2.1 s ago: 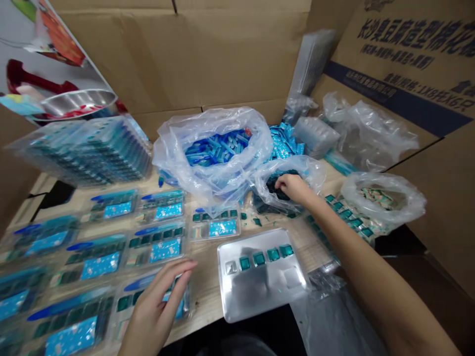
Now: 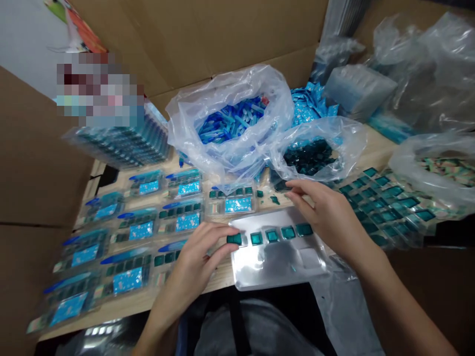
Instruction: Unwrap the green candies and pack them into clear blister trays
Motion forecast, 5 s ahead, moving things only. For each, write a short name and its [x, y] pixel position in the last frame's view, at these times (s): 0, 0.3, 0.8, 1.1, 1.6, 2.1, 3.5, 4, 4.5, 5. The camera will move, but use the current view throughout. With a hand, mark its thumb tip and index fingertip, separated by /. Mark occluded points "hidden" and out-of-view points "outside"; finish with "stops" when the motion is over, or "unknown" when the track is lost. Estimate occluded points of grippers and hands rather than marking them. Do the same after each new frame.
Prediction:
clear blister tray: [278, 247] [278, 247] [275, 246] [276, 245] [273, 243] [290, 256] hidden hidden [392, 201] [392, 201]
green square candy: [235, 238] [241, 241] [241, 243] [241, 243] [241, 243] [265, 227] hidden hidden hidden hidden
green square candy: hidden hidden hidden hidden hidden hidden hidden hidden [320, 152] [278, 215]
left hand: [233, 244]/[239, 236] [251, 248]/[249, 236] [276, 285]/[275, 293] [272, 280]/[271, 296] [269, 277]/[266, 290] [228, 277]/[247, 281] [195, 252]/[212, 249] [202, 258]/[212, 256] [228, 231]/[241, 230] [276, 220]/[287, 202]
right hand: [290, 193]/[282, 190] [300, 201]/[292, 199] [337, 226]/[328, 229] [333, 241]/[324, 236] [332, 257]/[323, 253] [375, 278]/[370, 277] [301, 144]/[299, 140] unknown

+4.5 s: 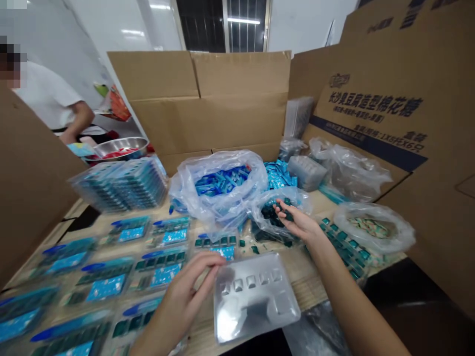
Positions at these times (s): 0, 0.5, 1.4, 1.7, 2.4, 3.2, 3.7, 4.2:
green square candy: [282, 209] [251, 253] [236, 270] [234, 278] [224, 286] [221, 283] hidden hidden
green square candy: hidden hidden [253, 286] [251, 277] [256, 275] [237, 286] hidden hidden
green square candy: hidden hidden [266, 294] [270, 290] [277, 282] [259, 281] [246, 280] [255, 259]
left hand: [214, 270]/[224, 269] [250, 256]/[257, 243] [230, 280]/[239, 259] [229, 283]/[238, 271] [214, 295]/[233, 281] [219, 291]/[227, 280] [243, 286]/[249, 268] [241, 259]/[250, 259]
right hand: [277, 196]/[273, 194] [248, 261]/[239, 261] [243, 285]/[235, 280] [242, 284]/[228, 291] [254, 278]/[247, 264] [234, 285]/[231, 284] [256, 241]/[233, 236] [255, 264]/[251, 252]

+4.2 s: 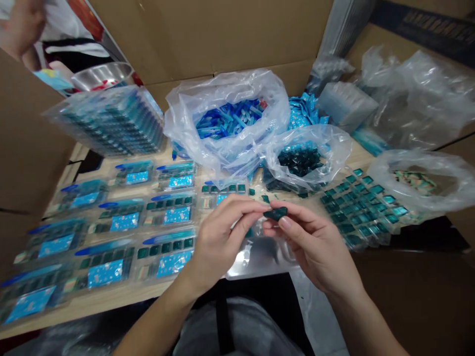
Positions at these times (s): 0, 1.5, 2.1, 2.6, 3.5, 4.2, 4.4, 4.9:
green square candy: [276, 213] [315, 206] [302, 215] [286, 225] [302, 219] [263, 230] stops
left hand: [257, 210]/[270, 212] [276, 191]/[280, 199] [291, 220]/[302, 220] [277, 225]/[287, 226] [295, 264]/[296, 270] [300, 275]/[300, 268] [268, 243]/[278, 254] [248, 187]/[255, 190]
right hand: [277, 218]/[271, 204] [321, 205]/[323, 194] [315, 216]/[315, 204] [287, 231]/[296, 222] [307, 222]/[303, 213] [265, 231]/[245, 236] [269, 229]/[255, 215] [282, 168]/[283, 163]

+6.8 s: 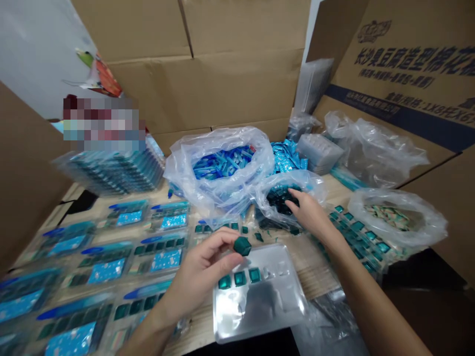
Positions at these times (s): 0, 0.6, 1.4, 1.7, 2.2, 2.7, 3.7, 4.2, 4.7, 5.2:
green square candy: [242, 245] [276, 259] [269, 272] stops
green square candy: hidden hidden hidden [279, 200] [288, 201] [259, 246] [257, 284] [269, 313] [269, 330] [281, 268]
left hand: [243, 251]/[246, 250] [245, 273]/[251, 258] [216, 309]/[231, 304] unknown
right hand: [285, 199]/[280, 191] [278, 270]/[269, 258] [270, 207]/[269, 205] [272, 201]/[272, 198] [282, 187]/[280, 186] [263, 253]/[257, 236] [270, 294]/[255, 284] [271, 327]/[258, 305] [281, 338]/[261, 313] [285, 266]/[272, 270]

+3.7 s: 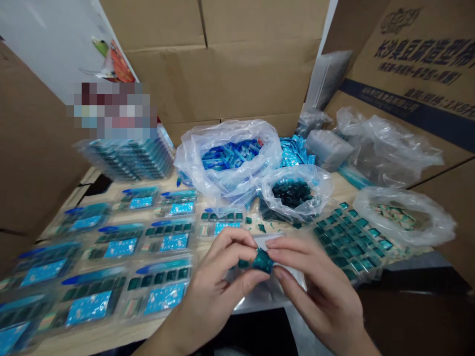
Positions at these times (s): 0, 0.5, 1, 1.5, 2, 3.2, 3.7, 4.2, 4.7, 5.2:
clear blister tray: [263, 279] [263, 279] [263, 279] [263, 279] [258, 272] [265, 276] [360, 237] [364, 228] stops
green square candy: [263, 261] [272, 289] [270, 304] [284, 255] [284, 255] [296, 257] hidden hidden hidden hidden
handful of green candies: hidden hidden hidden hidden hidden hidden hidden hidden [285, 195] [296, 200]
left hand: [262, 268]/[262, 271] [266, 299]/[267, 298] [251, 325]/[256, 332] [268, 220]/[267, 225] [253, 320]/[254, 321] [235, 300]/[248, 309] [227, 274]/[246, 261] [212, 267]/[228, 257] [199, 269]/[210, 261] [229, 247]/[241, 244]
right hand: [274, 272]/[262, 259] [272, 302]/[262, 279] [280, 313]/[263, 290] [288, 253]/[275, 256] [292, 267]/[285, 242] [321, 308]/[305, 300] [394, 250]/[383, 251] [315, 205]/[306, 202] [277, 192]/[279, 188] [286, 192]/[284, 191]

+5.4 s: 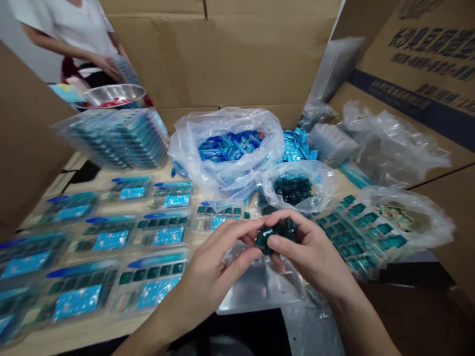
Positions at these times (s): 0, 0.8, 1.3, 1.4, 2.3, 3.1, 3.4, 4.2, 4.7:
handful of green candies: [276, 235] [259, 265] [323, 275] [336, 312] outside outside outside [272, 346] [263, 323]
left hand: [252, 249]/[267, 224] [234, 250]/[236, 265] [222, 315]/[242, 312] outside outside outside/[260, 352] outside/[257, 347] outside/[242, 348] [237, 333]/[235, 309]
right hand: [265, 236]/[265, 226] [247, 268]/[243, 265] [300, 260]/[300, 256] [327, 309]/[323, 305] outside outside outside [249, 343]/outside [239, 326]/[242, 325]

